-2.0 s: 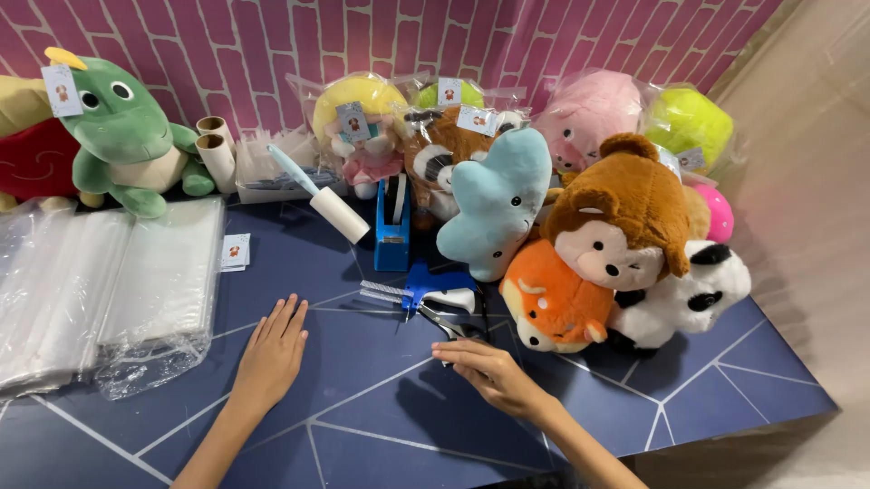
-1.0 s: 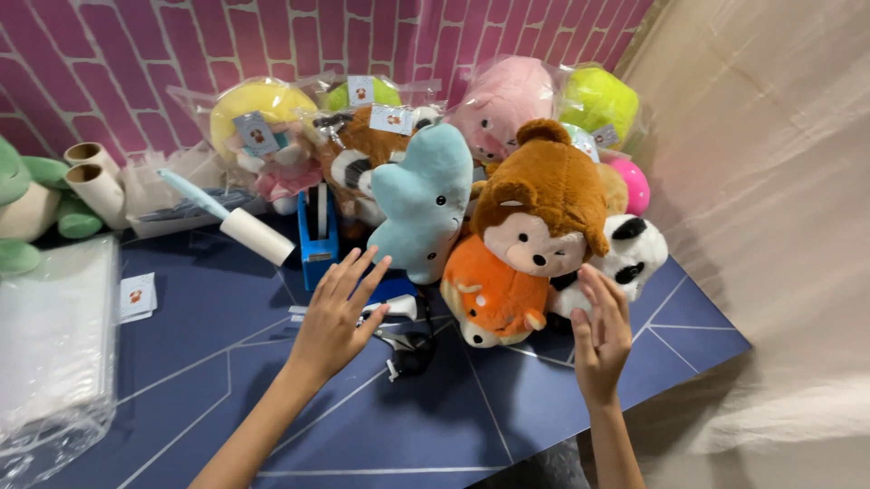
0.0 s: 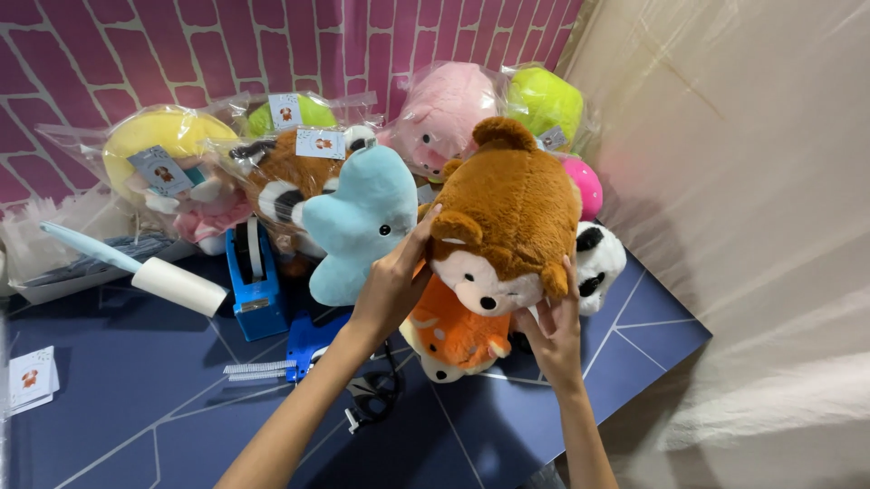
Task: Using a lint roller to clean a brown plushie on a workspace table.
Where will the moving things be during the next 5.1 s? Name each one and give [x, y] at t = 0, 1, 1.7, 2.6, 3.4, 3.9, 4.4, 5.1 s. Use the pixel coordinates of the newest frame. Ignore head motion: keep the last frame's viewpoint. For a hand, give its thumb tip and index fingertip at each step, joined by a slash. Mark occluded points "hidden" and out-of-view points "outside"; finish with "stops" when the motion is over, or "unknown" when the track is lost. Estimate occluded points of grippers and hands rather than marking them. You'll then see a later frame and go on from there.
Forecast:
brown plushie: [504, 221] [157, 408] [158, 444] [163, 438] [171, 429] [171, 416] [172, 405] [185, 427]
lint roller with light blue handle: [158, 277] [158, 277] [158, 277] [158, 277] [158, 277] [158, 277] [166, 275] [61, 281]
blue and white tagging gun: [315, 345] [315, 345] [315, 345] [341, 330] [362, 343] stops
left hand: [435, 263]/[437, 211] [141, 483]/[58, 463] outside outside outside/[102, 440] [101, 486]/[104, 464] outside/[111, 476] outside/[116, 486]
right hand: [520, 309]/[565, 259] [261, 472]/[240, 411] [290, 422]/[270, 376] [339, 374]/[353, 324] [265, 439]/[246, 380] [163, 239]/[79, 247] [148, 221]/[97, 234] [182, 274]/[179, 255]

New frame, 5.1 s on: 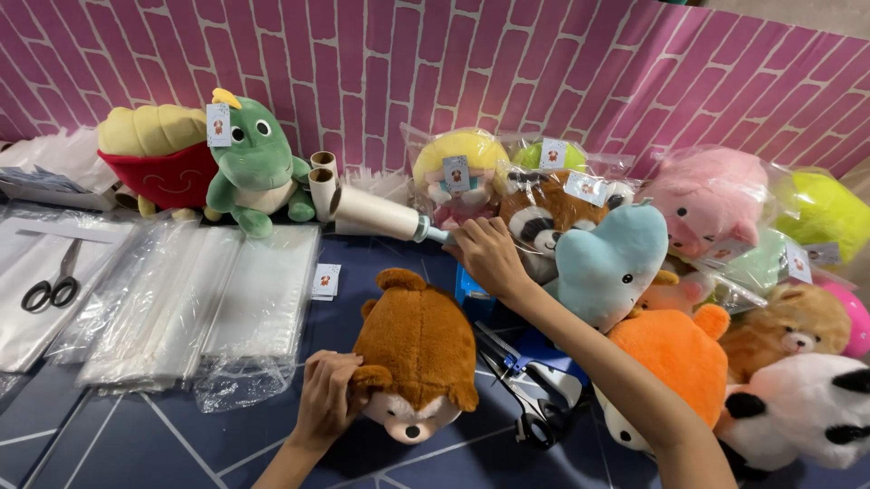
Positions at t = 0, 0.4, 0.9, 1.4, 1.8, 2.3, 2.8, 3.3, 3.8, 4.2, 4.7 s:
brown plushie: [415, 356] [412, 356] [412, 333] [407, 316] [408, 317] [407, 320] [404, 314] [406, 314] [406, 311] [405, 311] [390, 321]
lint roller with light blue handle: [387, 219] [467, 244] [430, 360] [437, 343] [448, 347] [456, 339] [438, 363] [438, 362] [436, 361] [421, 376] [441, 352]
left hand: [367, 389]/[357, 372] [362, 379]/[358, 364] [349, 316]/[361, 308] [341, 321]/[351, 300] [357, 338]/[356, 324] [358, 345]/[359, 330] [352, 342]/[359, 330] [349, 340]/[360, 329] [349, 338]/[358, 326] [350, 337]/[356, 328] [325, 315]/[336, 306]
right hand: [445, 244]/[450, 229] [493, 310]/[490, 307] [473, 409]/[477, 392] [470, 396]/[474, 384] [471, 397]/[470, 384] [476, 387]/[474, 381] [463, 398]/[462, 389] [465, 397]/[468, 386] [463, 396]/[465, 385] [453, 408]/[457, 398] [463, 397]/[468, 399]

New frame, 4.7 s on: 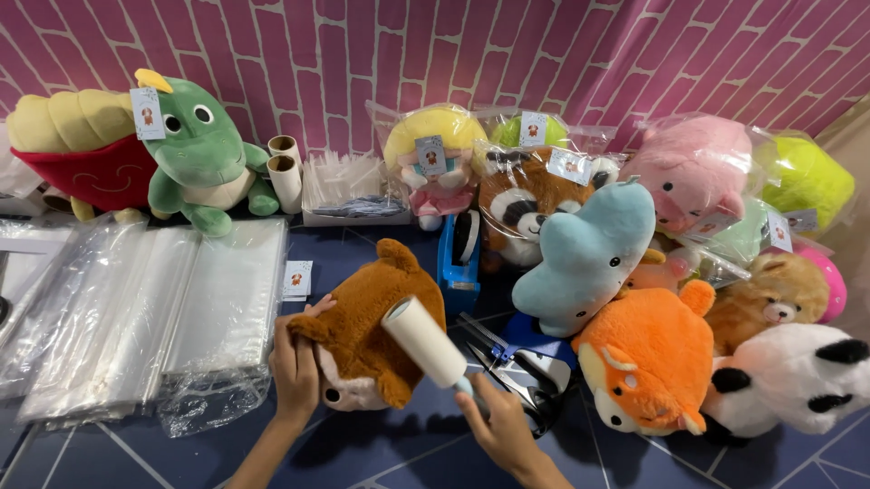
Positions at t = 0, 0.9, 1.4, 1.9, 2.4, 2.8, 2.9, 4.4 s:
brown plushie: [377, 327] [385, 312] [386, 307] stops
lint roller with light blue handle: [432, 350] [430, 349] [407, 371] [418, 360] [415, 363] [450, 332] [425, 353] [460, 325]
left hand: [305, 328]/[317, 317] [385, 377]/[331, 302] [384, 382]/[346, 313] [371, 372]/[352, 320] [374, 372]/[349, 319] [380, 373]/[336, 313] stops
right hand: [459, 397]/[464, 398] [458, 393]/[461, 379] [442, 410]/[446, 394] [447, 403]/[451, 390] [446, 406]/[449, 391] [466, 384]/[464, 381] [451, 400]/[454, 392] [474, 373]/[464, 374]

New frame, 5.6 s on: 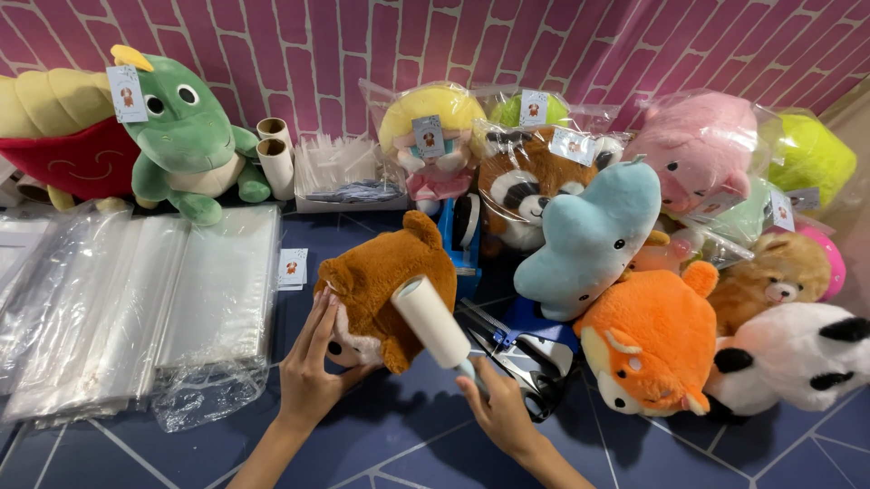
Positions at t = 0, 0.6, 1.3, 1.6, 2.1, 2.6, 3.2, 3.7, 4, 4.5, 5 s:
lint roller with light blue handle: [438, 331] [426, 340] [407, 365] [461, 309] [472, 304] [469, 307] [469, 309] [462, 316] [402, 370] [425, 349] [465, 310]
left hand: [379, 360]/[334, 303] [375, 357]/[335, 303] [371, 356]/[337, 304] [376, 359]/[335, 304] [377, 359]/[336, 303] [359, 344]/[318, 296] [356, 342]/[312, 295] [341, 331]/[306, 295] [338, 327]/[306, 300] [338, 328]/[308, 298] [342, 334]/[315, 294]
right hand: [462, 380]/[462, 370] [453, 388]/[455, 381] [444, 402]/[441, 389] [475, 362]/[468, 357] [484, 355]/[472, 355] [483, 361]/[470, 356] [482, 362]/[470, 357] [477, 369]/[468, 360] [436, 406]/[437, 388] [451, 393]/[452, 384] [478, 361]/[465, 366]

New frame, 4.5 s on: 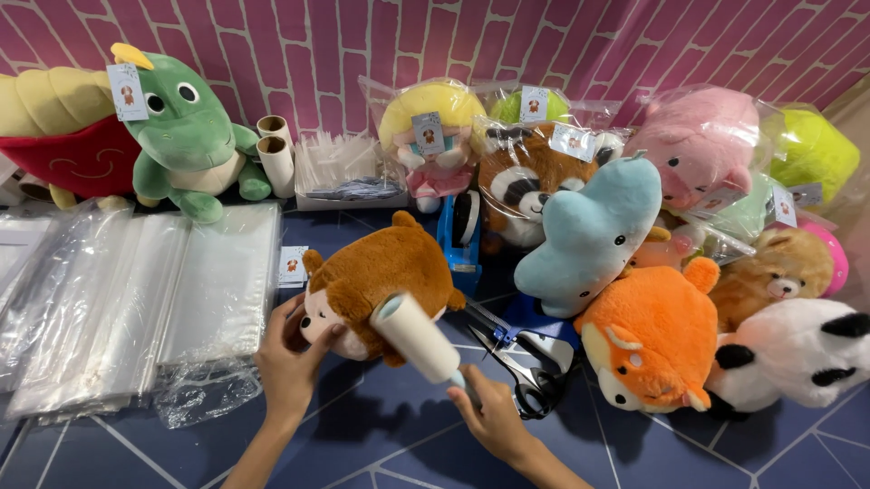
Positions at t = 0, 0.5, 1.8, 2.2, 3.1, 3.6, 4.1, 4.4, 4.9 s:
lint roller with light blue handle: [426, 346] [466, 307] [395, 378] [419, 356] [459, 319] [458, 327] [422, 357] [443, 343] [434, 338]
left hand: [339, 325]/[309, 296] [343, 331]/[315, 292] [342, 327]/[308, 294] [341, 325]/[309, 293] [357, 340]/[315, 304] [361, 341]/[326, 308] stops
right hand: [452, 390]/[453, 381] [479, 358]/[466, 363] [434, 410]/[435, 395] [450, 393]/[454, 382] [474, 370]/[463, 363] [475, 378]/[466, 368] [454, 394]/[453, 382] [468, 387]/[465, 378] [459, 385]/[458, 377]

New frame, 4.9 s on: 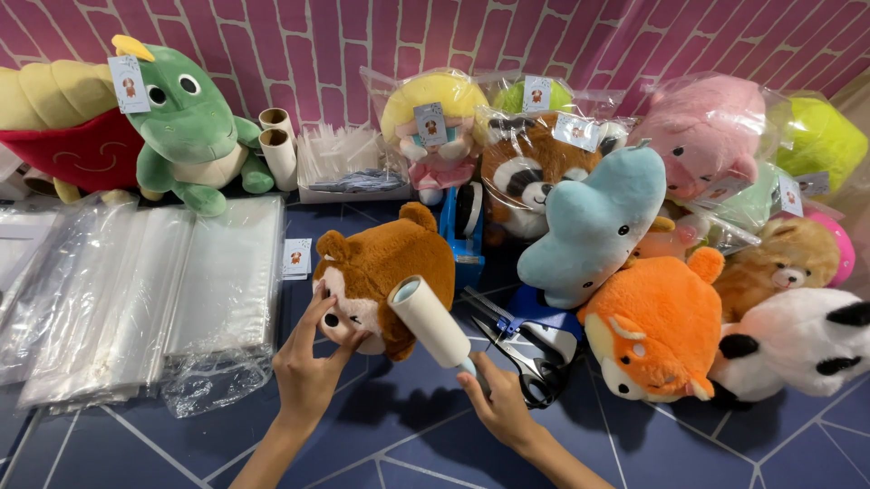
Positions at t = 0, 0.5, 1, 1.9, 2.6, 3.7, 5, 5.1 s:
lint roller with light blue handle: [436, 330] [429, 340] [422, 354] [447, 331] [461, 313] [446, 329] [483, 294] [473, 294]
left hand: [364, 331]/[331, 301] [361, 331]/[328, 300] [359, 333]/[331, 301] [363, 333]/[331, 301] [364, 333]/[330, 302] [363, 332]/[331, 300] [345, 325]/[323, 287] [362, 332]/[321, 283]
right hand: [462, 376]/[461, 368] [459, 382]/[455, 373] [457, 391]/[454, 380] [473, 374]/[474, 373] [481, 361]/[474, 348] [471, 375]/[462, 359] [492, 343]/[475, 345] [484, 343]/[473, 346]

